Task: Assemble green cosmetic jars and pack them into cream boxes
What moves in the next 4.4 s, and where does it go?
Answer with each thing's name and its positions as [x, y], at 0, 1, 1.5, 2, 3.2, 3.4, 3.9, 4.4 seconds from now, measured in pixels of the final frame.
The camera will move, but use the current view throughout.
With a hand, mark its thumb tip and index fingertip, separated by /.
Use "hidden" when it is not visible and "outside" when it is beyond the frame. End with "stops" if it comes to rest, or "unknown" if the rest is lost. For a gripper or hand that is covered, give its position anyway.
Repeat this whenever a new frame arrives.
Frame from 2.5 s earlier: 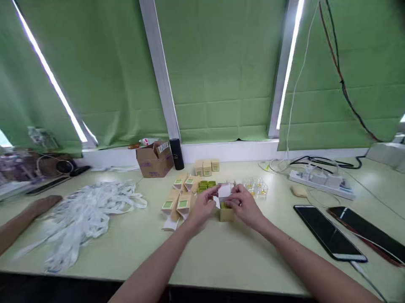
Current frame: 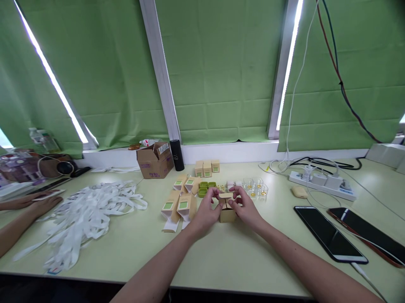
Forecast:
left hand: [222, 204]/[221, 196] [221, 204]/[222, 202] [219, 208]/[222, 209] [219, 209]/[221, 211] [212, 204]/[218, 205] [211, 204]/[217, 205] [213, 205]/[217, 208] [215, 197]/[217, 197]
right hand: [229, 200]/[230, 193] [231, 205]/[232, 205] [233, 208]/[232, 209] [234, 209]/[233, 211] [239, 203]/[234, 196] [240, 201]/[236, 195] [239, 202]/[235, 194] [240, 207]/[238, 207]

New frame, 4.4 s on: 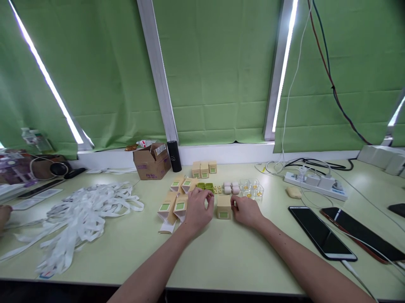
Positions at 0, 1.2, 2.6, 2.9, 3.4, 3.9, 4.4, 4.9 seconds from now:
cream cardboard box: [223, 207] [214, 172] stops
left hand: [211, 199]/[213, 198] [212, 173]/[219, 163] [220, 187]/[220, 175] [220, 185]/[219, 172] [220, 184]/[218, 171] [208, 164]/[212, 159] [202, 197]/[206, 199] [205, 199]/[208, 204]

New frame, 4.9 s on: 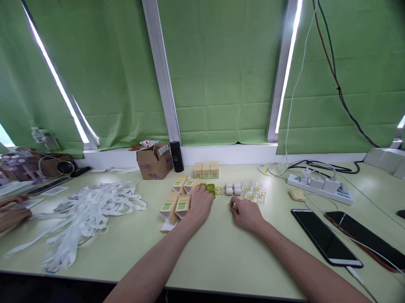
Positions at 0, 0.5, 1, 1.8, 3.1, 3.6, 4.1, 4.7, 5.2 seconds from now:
green jar cap: [211, 192] [222, 195] [226, 195] [225, 195] [227, 199] [216, 188] [211, 185] [214, 186] [219, 192]
small gold insert: hidden hidden hidden hidden hidden hidden [221, 192] [224, 203] [230, 193]
left hand: [206, 200]/[209, 204] [212, 202]/[217, 207] [218, 200]/[224, 193] [218, 196]/[219, 192] [221, 204]/[228, 192] [219, 195]/[213, 183] [213, 190]/[208, 180] [217, 192]/[212, 181] [222, 199]/[218, 185]
right hand: [235, 209]/[233, 208] [229, 204]/[227, 191] [230, 201]/[229, 188] [229, 205]/[226, 189] [226, 205]/[224, 194] [234, 198]/[229, 197] [226, 204]/[222, 203] [230, 202]/[226, 205] [232, 192]/[230, 192]

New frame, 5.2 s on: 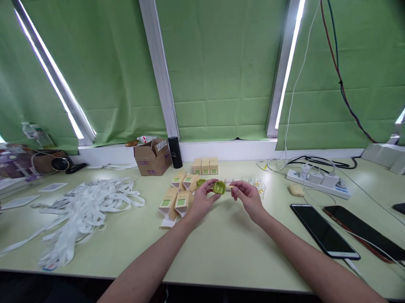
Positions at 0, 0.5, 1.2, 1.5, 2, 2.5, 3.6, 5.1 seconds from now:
green jar cap: [219, 188] [222, 191] [223, 193] stops
small gold insert: [230, 189] [228, 191] [227, 193] [228, 195] [227, 194] [226, 193] [222, 193] [221, 193]
left hand: [222, 194]/[218, 181] [223, 199]/[223, 185] [225, 200]/[225, 186] [227, 202]/[227, 187] [228, 203]/[229, 190] [225, 200]/[226, 186] [220, 192]/[220, 195] [219, 191]/[219, 195]
right hand: [233, 187]/[230, 187] [230, 191]/[230, 189] [232, 195]/[226, 193] [231, 195]/[227, 195] [231, 195]/[227, 198] [232, 197]/[226, 192] [231, 198]/[228, 186] [231, 198]/[228, 188]

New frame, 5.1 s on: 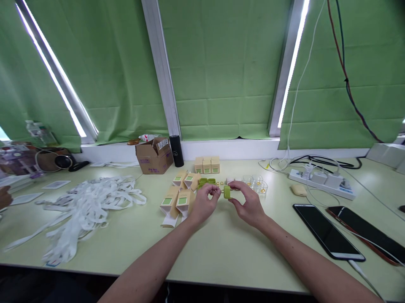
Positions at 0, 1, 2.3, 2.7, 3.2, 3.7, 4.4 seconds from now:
left hand: [221, 190]/[220, 194] [223, 198]/[225, 183] [223, 196]/[226, 184] [223, 196]/[226, 184] [221, 190]/[221, 184] [220, 187]/[220, 198] [227, 202]/[232, 189]

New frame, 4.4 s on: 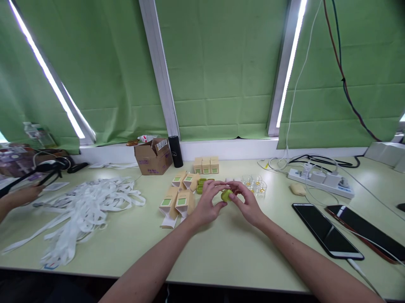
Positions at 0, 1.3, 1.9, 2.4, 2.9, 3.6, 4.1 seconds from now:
green jar cap: [227, 195] [221, 187] [215, 182] [216, 183] [218, 184] [221, 189] [222, 189]
white inner cap: hidden [238, 185] [236, 180] [238, 178] [232, 182] [228, 188] [228, 189]
left hand: [226, 202]/[230, 190] [223, 193]/[220, 181] [219, 188]/[213, 178] [217, 184]/[216, 177] [219, 185]/[219, 179] [223, 190]/[220, 183] [224, 192]/[220, 185]
right hand: [230, 193]/[227, 185] [243, 188]/[239, 187] [239, 180]/[239, 179] [243, 179]/[239, 178] [237, 184]/[235, 177] [229, 187]/[231, 184] [227, 189]/[226, 184]

